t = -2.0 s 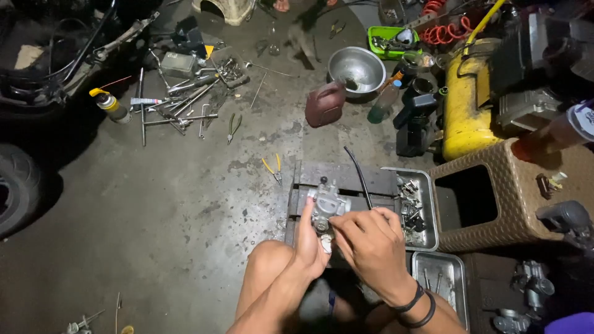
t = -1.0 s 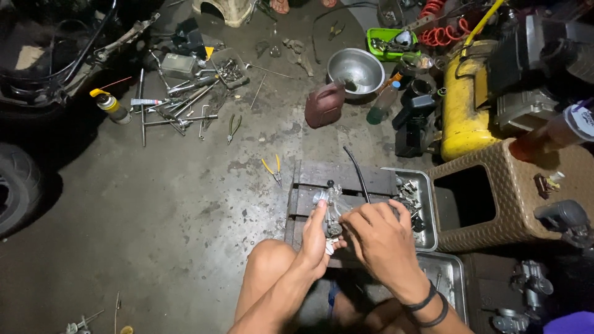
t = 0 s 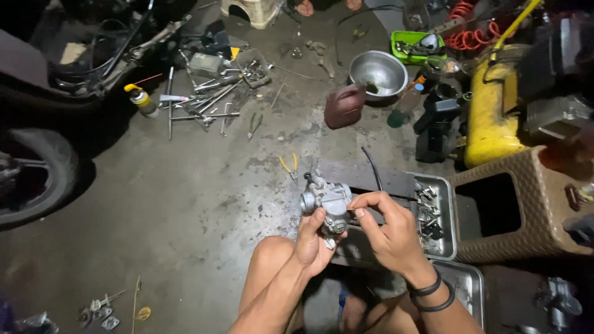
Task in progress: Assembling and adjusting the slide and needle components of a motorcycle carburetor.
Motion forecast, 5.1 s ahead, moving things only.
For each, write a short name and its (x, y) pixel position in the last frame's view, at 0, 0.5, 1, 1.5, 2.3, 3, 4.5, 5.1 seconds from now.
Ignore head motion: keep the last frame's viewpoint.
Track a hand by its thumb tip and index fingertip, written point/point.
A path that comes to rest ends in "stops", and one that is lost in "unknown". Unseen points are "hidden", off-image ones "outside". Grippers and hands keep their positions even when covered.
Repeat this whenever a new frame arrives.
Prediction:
silver carburetor: (329, 201) (295, 209) (292, 217) (316, 211) (313, 219) (308, 220) (308, 219) (314, 224)
crumpled white rag: (329, 242) (308, 249) (301, 272) (332, 262) (329, 268) (322, 261) hidden hidden
small brass needle jet: (351, 212) (311, 216) (344, 218) (350, 229) (345, 236) hidden (356, 244) (355, 251)
left hand: (322, 210)/(334, 198) (286, 209)/(304, 203) (257, 218)/(296, 201) (293, 209)/(328, 202) (293, 218)/(325, 211) (310, 231)/(301, 191) (311, 242)/(298, 187) (311, 243)/(316, 190)
right hand: (360, 212)/(357, 206) (324, 215)/(319, 205) (359, 211)/(362, 203) (357, 233)/(360, 226) (346, 244)/(352, 235) (350, 239)/(355, 229) (364, 248)/(359, 251) (363, 255)/(367, 250)

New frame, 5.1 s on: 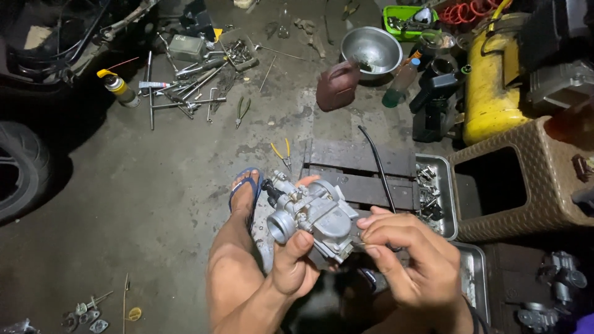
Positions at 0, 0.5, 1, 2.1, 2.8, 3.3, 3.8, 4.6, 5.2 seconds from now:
silver carburetor: (312, 217) (311, 216) (304, 209) (310, 206) (310, 211) (310, 213) (384, 228) (448, 201) (367, 199)
crumpled white rag: hidden hidden hidden (327, 259) (327, 263) (317, 259) (360, 259) (450, 260) (371, 249)
small brass needle jet: (358, 245) (355, 243) hidden hidden hidden (359, 224) stops
left hand: (310, 238)/(312, 179) (316, 242)/(309, 179) (308, 225)/(297, 173) (282, 212)/(328, 187) (277, 213)/(327, 183) (304, 218)/(317, 202) (373, 239)/(391, 205) (432, 207)/(463, 183) (358, 198)/(376, 169)
right hand: (366, 247)/(371, 242) (357, 253)/(360, 249) (389, 221)/(387, 220) (363, 219)/(367, 215) (366, 220)/(373, 218) (457, 192)/(456, 182) (419, 272)/(422, 254) outside outside

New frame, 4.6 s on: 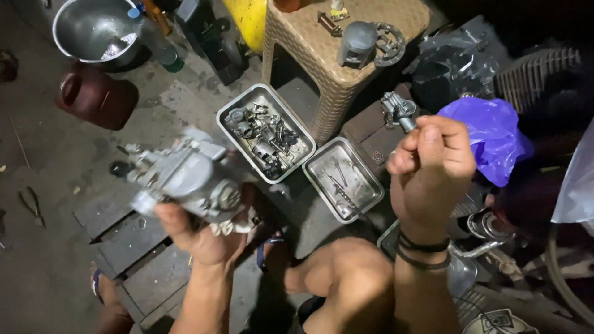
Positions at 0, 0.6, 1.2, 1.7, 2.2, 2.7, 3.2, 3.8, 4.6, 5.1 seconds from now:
silver carburetor: (186, 181) (127, 236) (152, 247) (119, 263) (74, 285) (7, 317) (14, 318) (47, 285) (48, 279) (53, 276)
crumpled white rag: (232, 225) (175, 271) (191, 281) (167, 297) (135, 319) outside outside (99, 320) (104, 312) (108, 307)
small dark metal tool: hidden hidden hidden hidden (288, 149) (236, 159) (214, 239) (125, 257) (146, 236) (144, 237)
left hand: (161, 207)/(195, 147) (87, 262)/(127, 191) (150, 268)/(160, 242) unknown
right hand: (434, 128)/(425, 124) (425, 164)/(433, 140) (287, 155)/(283, 154) (287, 158)/(289, 161) (290, 155)/(290, 152) (249, 163)/(240, 161) (221, 246)/(201, 239) (138, 262)/(133, 256) (163, 243)/(160, 242) (162, 244)/(152, 240)

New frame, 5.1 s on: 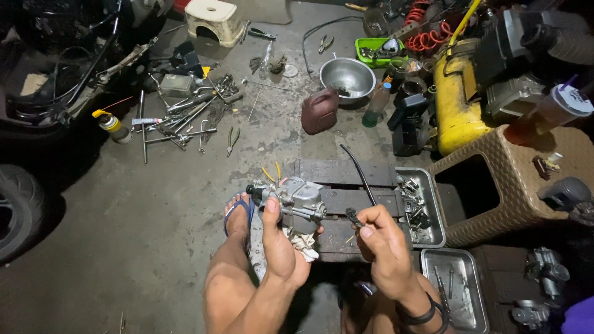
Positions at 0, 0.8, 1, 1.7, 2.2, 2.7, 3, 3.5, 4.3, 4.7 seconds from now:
silver carburetor: (294, 201) (295, 203) (295, 203) (298, 209) (300, 213) (312, 214) (312, 216) (310, 215) (308, 214) (305, 215)
crumpled white rag: (304, 244) (305, 243) (305, 245) (309, 255) (308, 260) stops
small dark metal tool: (355, 219) (347, 224) (345, 226) (345, 238) (350, 238) (358, 238) (351, 243) (365, 246) (371, 235) (356, 240)
left hand: (269, 202)/(290, 183) (272, 204)/(290, 186) (273, 205)/(285, 181) (258, 205)/(294, 178) (259, 206)/(301, 180) (269, 200)/(319, 186) (270, 202)/(314, 185) (269, 203)/(311, 184) (265, 206)/(306, 185) (264, 208)/(304, 183)
right hand: (365, 232)/(356, 224) (352, 233)/(350, 227) (351, 232)/(347, 228) (355, 244)/(349, 247) (360, 243)/(356, 240) (369, 244)/(367, 238) (359, 244)/(361, 240) (368, 244)/(370, 245) (364, 240)/(364, 240) (357, 245)/(358, 243)

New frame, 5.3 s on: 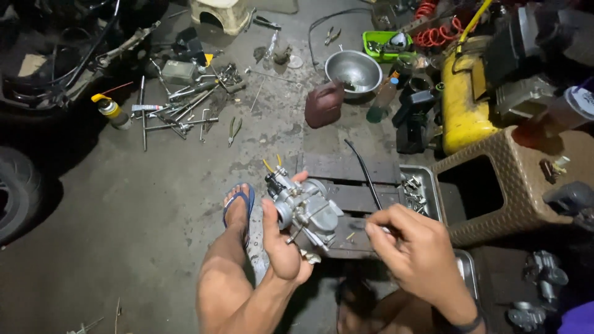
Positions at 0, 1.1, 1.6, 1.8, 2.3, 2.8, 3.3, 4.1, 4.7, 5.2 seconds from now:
small dark metal tool: (368, 226) (358, 238) (359, 236) (360, 239) (359, 238) (362, 238) (364, 229) (377, 239) (367, 237) (364, 236)

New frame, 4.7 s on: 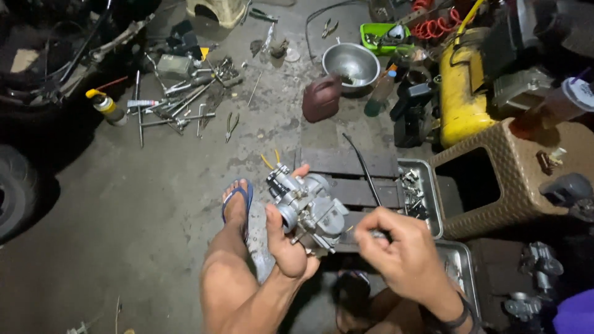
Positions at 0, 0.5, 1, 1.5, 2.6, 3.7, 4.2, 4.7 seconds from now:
silver carburetor: (309, 206) (306, 207) (327, 198) (323, 203) (308, 199) stops
small dark metal tool: (368, 235) (365, 234) (378, 201) (377, 214) (352, 227) (352, 226) (345, 231) (349, 224)
left hand: (265, 207)/(304, 169) (262, 208)/(300, 171) (294, 197)/(333, 186) (307, 201)/(330, 195) (303, 203)/(299, 189) (302, 201)/(296, 185) stops
right hand: (363, 240)/(364, 243) (359, 238)/(360, 239) (389, 205)/(382, 200) (386, 223)/(384, 218) (357, 236)/(358, 231) stops

